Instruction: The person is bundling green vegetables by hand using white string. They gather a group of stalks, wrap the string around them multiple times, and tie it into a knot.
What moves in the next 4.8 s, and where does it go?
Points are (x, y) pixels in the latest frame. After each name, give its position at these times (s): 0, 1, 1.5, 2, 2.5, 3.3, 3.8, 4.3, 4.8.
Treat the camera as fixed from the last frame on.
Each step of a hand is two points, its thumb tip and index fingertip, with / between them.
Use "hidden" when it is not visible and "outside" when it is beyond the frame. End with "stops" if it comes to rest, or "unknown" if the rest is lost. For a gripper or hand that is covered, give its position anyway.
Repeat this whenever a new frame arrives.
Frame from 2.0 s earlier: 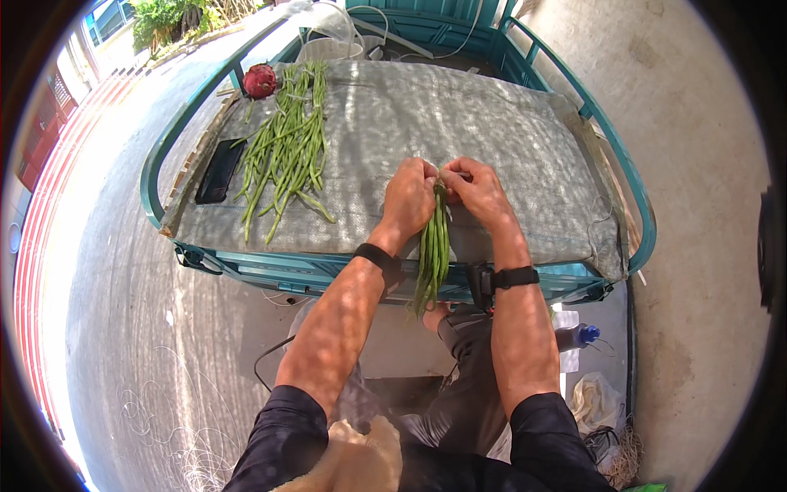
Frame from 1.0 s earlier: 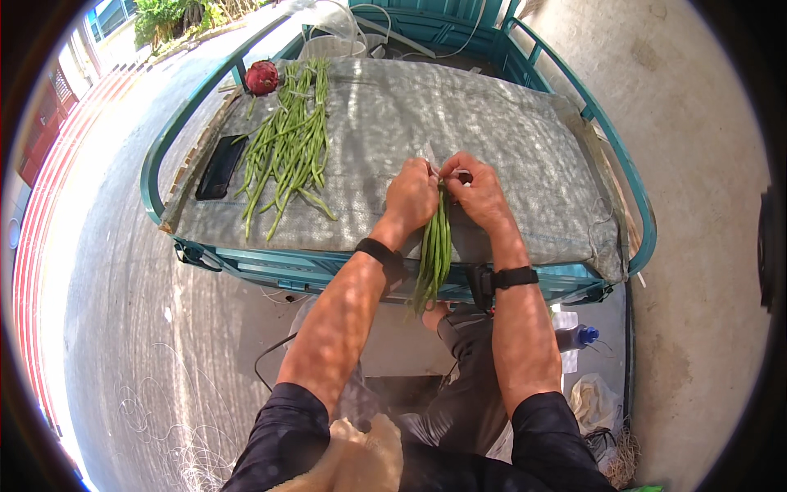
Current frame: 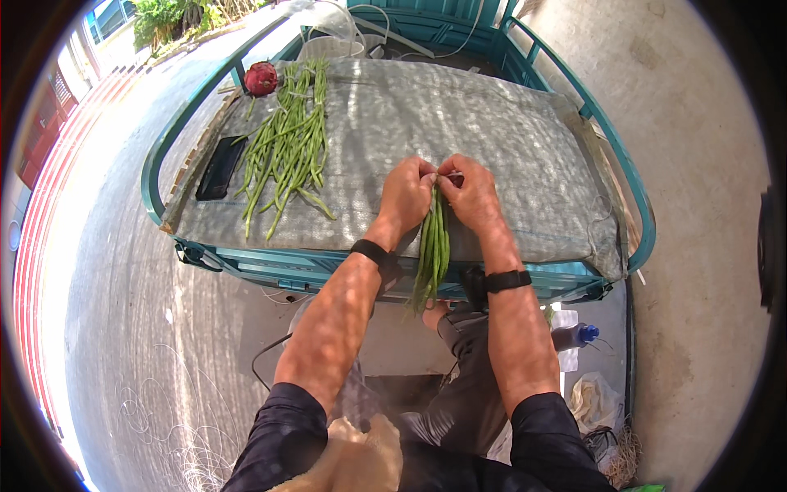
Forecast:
tied bundle of long green beans: (434, 241) (437, 241) (436, 238) (435, 236) (436, 235) (449, 223) (467, 218) (460, 243) (467, 285)
white string: (437, 177) (438, 178) (439, 178) (440, 181) (442, 179) (478, 176) (499, 177) (479, 214) (489, 263)
left hand: (431, 173)/(429, 171) (432, 176)/(435, 174) (425, 173)/(425, 173) (421, 174)/(421, 170) (419, 169)/(419, 168) (429, 169)/(444, 177) (478, 220)/(487, 199) (463, 281)/(475, 252) (419, 215)/(423, 175)
right hand: (441, 178)/(445, 172) (443, 180)/(447, 174) (450, 181)/(454, 179) (458, 185)/(463, 184) (461, 187)/(468, 184) (461, 200)/(452, 193) (477, 197)/(476, 182) (454, 232)/(459, 222) (456, 299)/(460, 275)

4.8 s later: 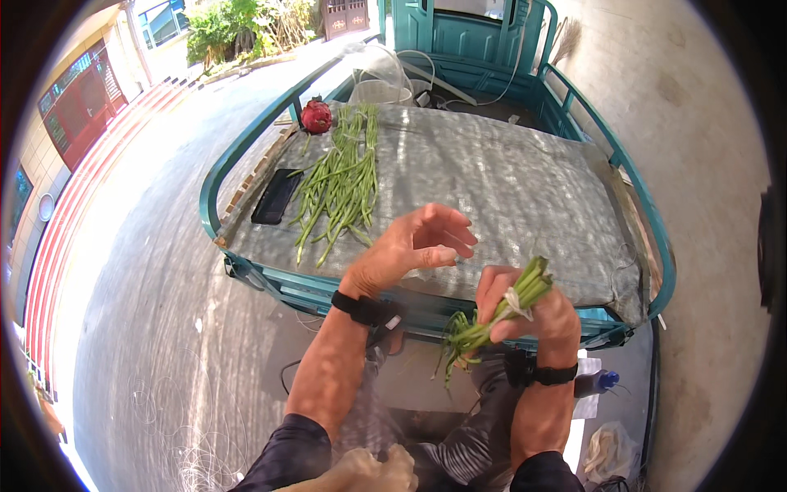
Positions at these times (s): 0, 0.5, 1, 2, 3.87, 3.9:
tied bundle of long green beans: (494, 320) (473, 317) (483, 327) (475, 314) (503, 281) (502, 280)
white string: (515, 301) (495, 291) (502, 307) (496, 288) (525, 244) (526, 243)
left hand: (457, 257)/(464, 222) (447, 218)/(452, 210) (442, 216)/(442, 216) (460, 237)/(453, 235) (516, 303)/(521, 293) (516, 303)/(521, 291)
right hand: (484, 331)/(489, 311) (477, 321)/(485, 303) (474, 341)/(478, 320) (468, 315)/(478, 298) (526, 244)/(514, 245) (529, 241)/(516, 243)

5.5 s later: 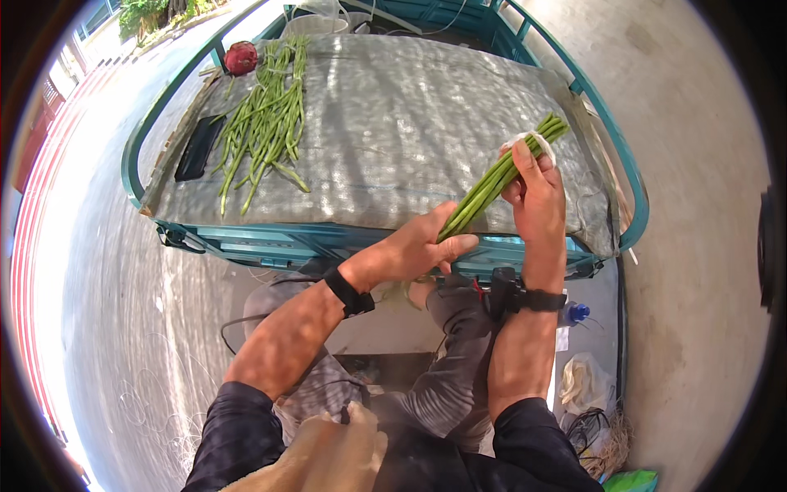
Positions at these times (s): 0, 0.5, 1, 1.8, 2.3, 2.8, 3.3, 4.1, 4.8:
tied bundle of long green beans: (472, 205) (474, 208) (470, 205) (431, 203) (414, 208) (413, 201) (402, 200) (403, 202) (407, 209)
white string: (532, 139) (532, 142) (515, 139) (430, 132) (423, 134) (424, 132) (414, 133) stops
white string: (583, 200) (583, 200) (583, 200) (583, 200) (583, 200) (592, 203) (526, 172) (430, 164) (384, 208)
left hand: (471, 237)/(470, 231) (463, 226)/(467, 246) (463, 235)/(456, 255) (441, 198)/(447, 223) (421, 197)/(428, 219) (423, 187)/(429, 212) (409, 181)/(418, 208) (413, 182)/(425, 211) (412, 189)/(430, 212)
right hand: (524, 143)/(510, 152) (517, 144)/(502, 154) (499, 143)/(487, 155) (458, 138)/(462, 148) (549, 182)/(549, 178) (573, 211)/(574, 213) (522, 181)/(516, 155) (459, 174)/(452, 166) (433, 204)/(430, 195)

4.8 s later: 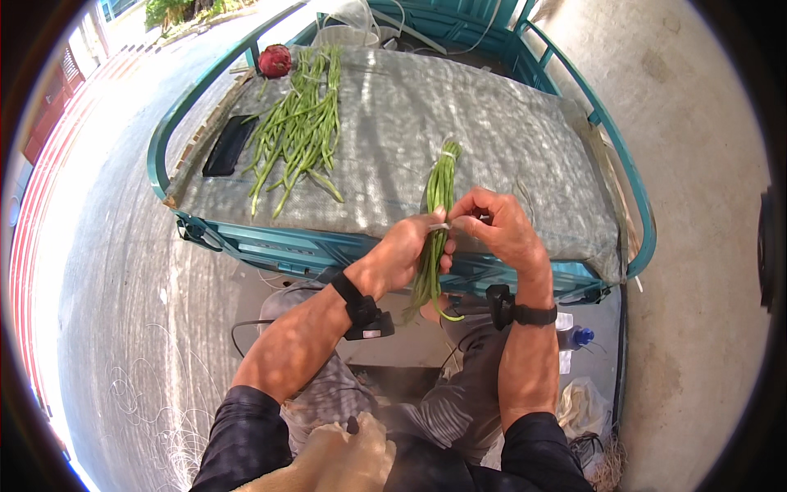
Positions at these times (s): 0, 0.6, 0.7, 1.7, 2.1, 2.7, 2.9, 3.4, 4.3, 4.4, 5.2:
tied bundle of long green beans: (435, 226) (436, 226) (436, 226) (442, 226) (438, 222) (436, 236) (438, 241) (443, 221) (445, 219) (445, 218) (432, 211)
white string: (448, 154) (448, 155) (450, 155) (457, 156) (456, 154) (465, 160) (468, 162) (467, 153) (489, 151) (491, 152) (472, 153)
white string: (441, 226) (446, 222) (446, 223) (459, 217) (457, 199) (432, 197) (431, 192) (425, 179) (437, 172) (434, 169) (431, 175)
left hand: (442, 208)/(457, 232) (443, 208)/(455, 229) (444, 208)/(456, 229) (462, 215)/(457, 236) (458, 205)/(452, 227) (464, 218)/(457, 240) (459, 233)/(456, 240) (462, 190)/(459, 222) (456, 186)/(465, 217) (456, 186)/(466, 216) (442, 174)/(452, 208)
right hand: (461, 224)/(458, 215) (453, 215)/(457, 211) (455, 215)/(457, 212) (481, 208)/(484, 205) (490, 192)/(494, 192) (430, 171)/(433, 165) (388, 201)/(383, 196) (508, 179)/(500, 180) (456, 205)/(433, 185) (460, 205)/(435, 183) (453, 210)/(440, 211)

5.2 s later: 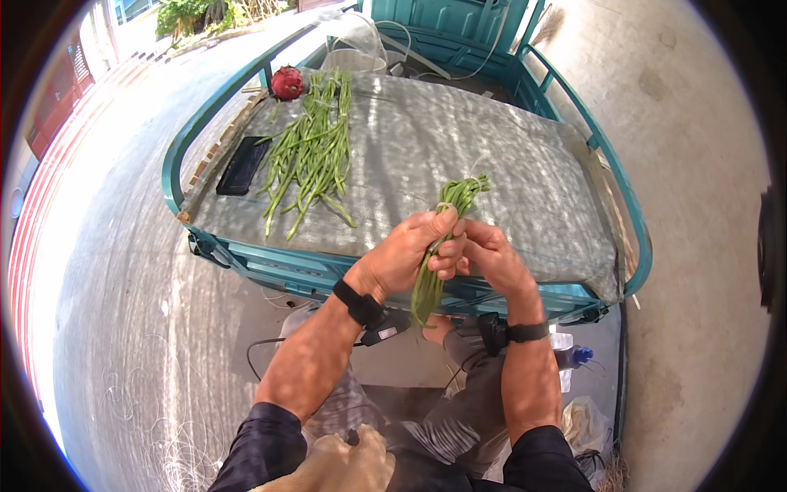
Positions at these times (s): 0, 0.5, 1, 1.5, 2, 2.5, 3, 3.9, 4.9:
tied bundle of long green beans: (439, 237) (445, 234) (451, 229) (467, 200) (446, 246) (454, 243) (433, 231) (442, 229) (439, 237)
white string: (477, 183) (464, 178) (459, 174) (477, 185) (489, 196) (513, 203) (502, 192) (478, 191) (468, 179)
white string: (444, 209) (459, 230) (459, 232) (430, 241) (455, 230) (461, 230) (441, 218) (458, 214) (443, 230)
left hand: (448, 203)/(457, 235) (465, 227)/(450, 248) (457, 231)/(442, 231) (457, 245)/(464, 226) (455, 211)/(468, 234) (461, 206)/(476, 233) (440, 193)/(452, 223) (457, 203)/(459, 233) (435, 215)/(431, 209)
right hand: (458, 237)/(446, 237) (476, 239)/(475, 247) (479, 243)/(478, 249) (424, 234)/(416, 228) (480, 225)/(473, 235) (464, 236)/(442, 223) (464, 224)/(448, 220) (472, 215)/(467, 220) (456, 225)/(458, 225)

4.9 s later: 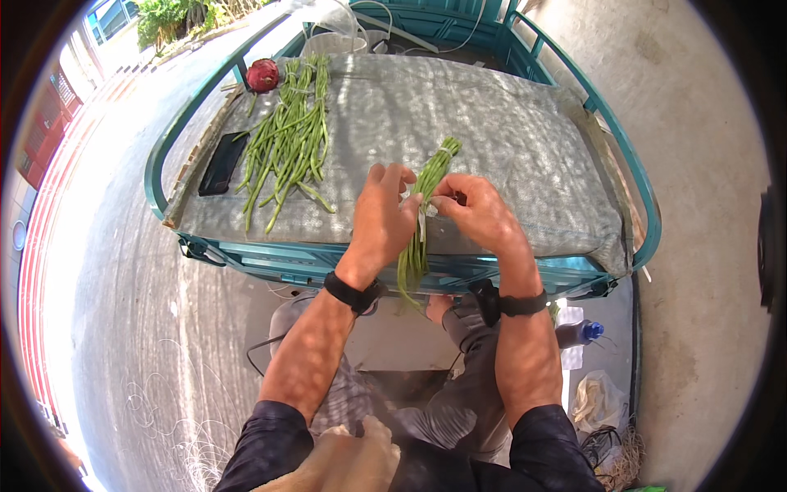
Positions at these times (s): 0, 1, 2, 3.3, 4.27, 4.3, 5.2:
left hand: (414, 191)/(409, 185) (430, 199)/(419, 198) (426, 198)/(424, 200) (429, 204)/(419, 198) (418, 211)/(424, 206) (418, 212)/(424, 206) (426, 207)/(419, 199)
right hand: (438, 200)/(441, 200) (451, 186)/(442, 185) (432, 219)/(444, 218) (434, 196)/(437, 200) (436, 205)/(440, 210) (436, 205)/(440, 210) (433, 213)/(441, 208)

